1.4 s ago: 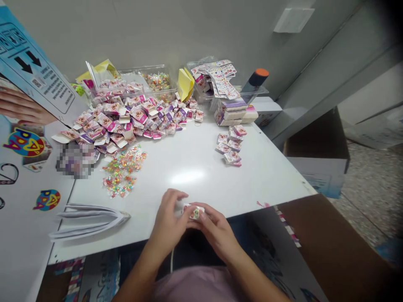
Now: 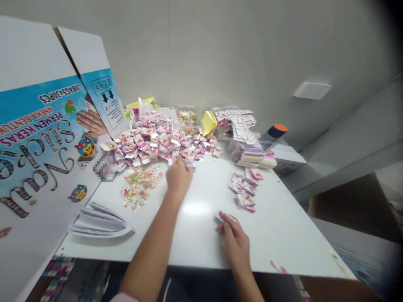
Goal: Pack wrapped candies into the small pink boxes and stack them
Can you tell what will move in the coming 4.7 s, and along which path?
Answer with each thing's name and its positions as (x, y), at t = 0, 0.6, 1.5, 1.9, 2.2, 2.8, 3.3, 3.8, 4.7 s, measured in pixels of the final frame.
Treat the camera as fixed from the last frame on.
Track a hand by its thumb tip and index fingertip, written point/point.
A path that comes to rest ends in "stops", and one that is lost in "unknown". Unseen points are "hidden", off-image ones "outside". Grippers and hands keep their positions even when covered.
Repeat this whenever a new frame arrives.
small pink box: (188, 164) (171, 254) (173, 232) (189, 244) (191, 249) (204, 260) (212, 267) (196, 253) (184, 259)
nail sticker strip: (225, 218) (173, 180) (194, 211) (206, 241) (208, 245) (212, 261) (223, 265) hidden hidden
clear-wrapped colorful candy: hidden hidden (196, 214) (199, 238) (201, 243) hidden hidden hidden hidden
left hand: (185, 169)/(184, 163) (160, 262)/(168, 255) (171, 240)/(171, 238) (188, 250)/(188, 244) (196, 256)/(193, 245) (210, 272)/(211, 272) (206, 260)/(211, 289) (195, 248)/(206, 254) (173, 229)/(199, 236)
right hand: (223, 222)/(219, 213) (169, 195)/(168, 181) (194, 209)/(195, 203) (206, 238)/(205, 229) (208, 246)/(203, 234) (221, 274)/(211, 262) (219, 272)/(217, 250) (201, 268)/(196, 249) (188, 252)/(189, 255)

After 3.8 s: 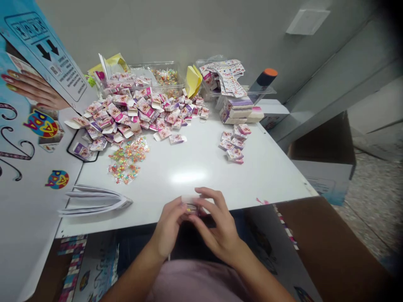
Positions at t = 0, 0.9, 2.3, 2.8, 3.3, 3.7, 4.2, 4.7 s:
small pink box: (191, 206) (183, 214) (181, 203) (206, 169) (216, 166) stops
nail sticker strip: hidden hidden hidden hidden hidden (127, 203) (160, 206) (167, 212)
left hand: (189, 202)/(201, 204) (167, 192)/(193, 193) (168, 201)/(169, 190) (162, 205)/(168, 203) (161, 216)/(168, 216) (145, 250)/(152, 244) (158, 206)/(162, 202) (165, 192)/(165, 197)
right hand: (196, 216)/(189, 202) (184, 206)/(185, 209) (181, 194)/(180, 191) (208, 166)/(210, 164) (199, 174)/(198, 171) (124, 210)/(126, 205) (179, 206)/(162, 200) (173, 233)/(166, 219)

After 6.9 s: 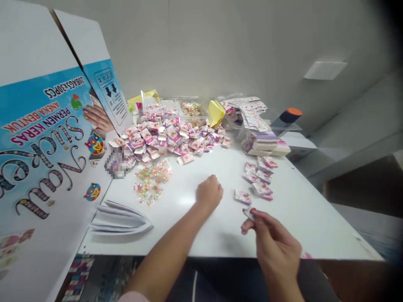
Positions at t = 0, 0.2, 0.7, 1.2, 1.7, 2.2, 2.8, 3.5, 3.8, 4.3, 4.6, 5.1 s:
small pink box: hidden hidden (212, 174) (210, 173) (213, 176) (204, 172) (208, 172) (203, 170) (212, 174) (224, 185) (222, 185) (219, 186)
nail sticker strip: (249, 215) (220, 187) hidden hidden hidden (201, 162) (223, 169) (220, 177) (231, 172) (228, 180) hidden hidden
clear-wrapped colorful candy: hidden hidden hidden (169, 180) (168, 177) (203, 163) (219, 170) (218, 178) (230, 174) hidden hidden hidden
right hand: (254, 217)/(251, 213) (223, 196)/(214, 190) (165, 180)/(167, 180) (168, 183)/(171, 180) (170, 177)/(170, 173) (205, 154)/(210, 161) (223, 168)/(226, 163) (219, 172)/(218, 172) (234, 170)/(233, 170) (228, 181)/(220, 176) (230, 186)/(222, 182) (227, 188)/(229, 176)

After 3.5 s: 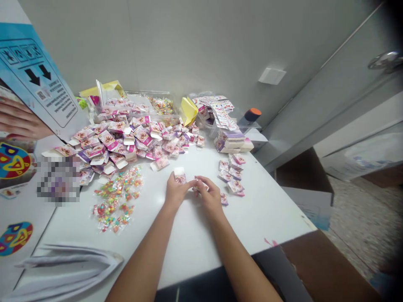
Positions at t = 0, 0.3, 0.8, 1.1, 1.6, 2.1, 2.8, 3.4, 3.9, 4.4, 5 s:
small pink box: (180, 177) (190, 181) (204, 194) (201, 195) (199, 198) (200, 205) (204, 204) (206, 204) (206, 205) (206, 198) (227, 198)
nail sticker strip: (199, 185) (210, 179) (207, 190) hidden hidden hidden hidden hidden hidden hidden hidden
clear-wrapped colorful candy: (196, 186) (209, 181) hidden hidden hidden hidden hidden hidden hidden hidden hidden
left hand: (197, 181)/(185, 176) (201, 188)/(195, 184) (210, 202)/(208, 198) (217, 203)/(209, 196) (200, 188)/(208, 193) (203, 192)/(209, 199) (198, 182)/(209, 196) (208, 193)/(209, 198) (211, 198)/(211, 198) (202, 182)/(212, 198) (199, 181)/(202, 191)
right hand: (198, 180)/(196, 178) (212, 177)/(211, 176) (208, 191)/(200, 186) (210, 196)/(201, 193) (208, 200)/(208, 186) (207, 201)/(202, 195) (207, 197)/(207, 194) (208, 202)/(209, 202) (210, 207)/(208, 209) (210, 207)/(202, 198) (230, 198)/(231, 193)

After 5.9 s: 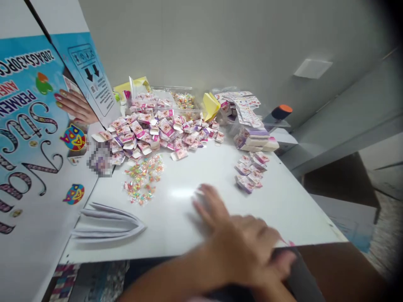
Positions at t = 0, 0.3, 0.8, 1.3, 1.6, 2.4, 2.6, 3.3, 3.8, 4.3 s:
small pink box: (180, 154) (180, 154) (180, 154) (180, 154) (180, 154) (180, 152) (189, 152) (201, 167) (210, 178) (207, 177)
nail sticker strip: hidden (142, 228) (205, 234) (208, 233) (203, 227) (228, 207) (235, 207) (182, 178) (202, 174) (222, 170)
clear-wrapped colorful candy: hidden hidden hidden hidden hidden hidden hidden hidden (154, 173) (219, 169)
left hand: (277, 243)/(272, 242) (241, 287)/(262, 294) (195, 240)/(199, 239) (203, 219)/(203, 229) (203, 221)/(199, 220) (184, 152)/(178, 153) (192, 153)/(191, 155) unknown
right hand: (205, 198)/(207, 186) (134, 243)/(136, 225) (225, 236)/(214, 230) (211, 239)/(210, 225) (202, 233)/(197, 221) (229, 213)/(223, 211) (233, 213)/(229, 210) (178, 196)/(171, 181) (157, 178)/(156, 182) (220, 169)/(224, 165)

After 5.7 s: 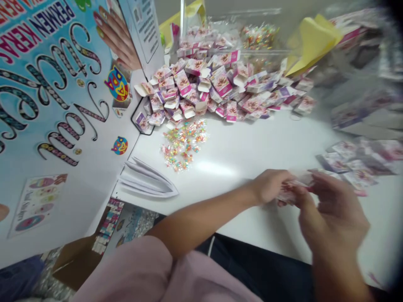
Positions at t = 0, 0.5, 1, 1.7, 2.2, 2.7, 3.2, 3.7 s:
small pink box: (291, 191) (294, 186) (297, 193) (363, 190) (390, 149) stops
nail sticker strip: hidden hidden hidden hidden hidden (189, 191) (271, 221) (245, 217)
left hand: (292, 177)/(302, 191) (278, 149)/(297, 175) (303, 169)/(298, 183) (307, 169)/(303, 173) (356, 260)/(324, 224) (238, 210)/(243, 189) (275, 201)/(263, 213) (254, 208)/(245, 197)
right hand: (295, 187)/(305, 175) (297, 180)/(290, 176) (296, 193)/(292, 188) (381, 182)/(367, 185) (197, 201)/(206, 170) (227, 191)/(221, 191) (261, 281)/(270, 265) (261, 229)/(240, 206)

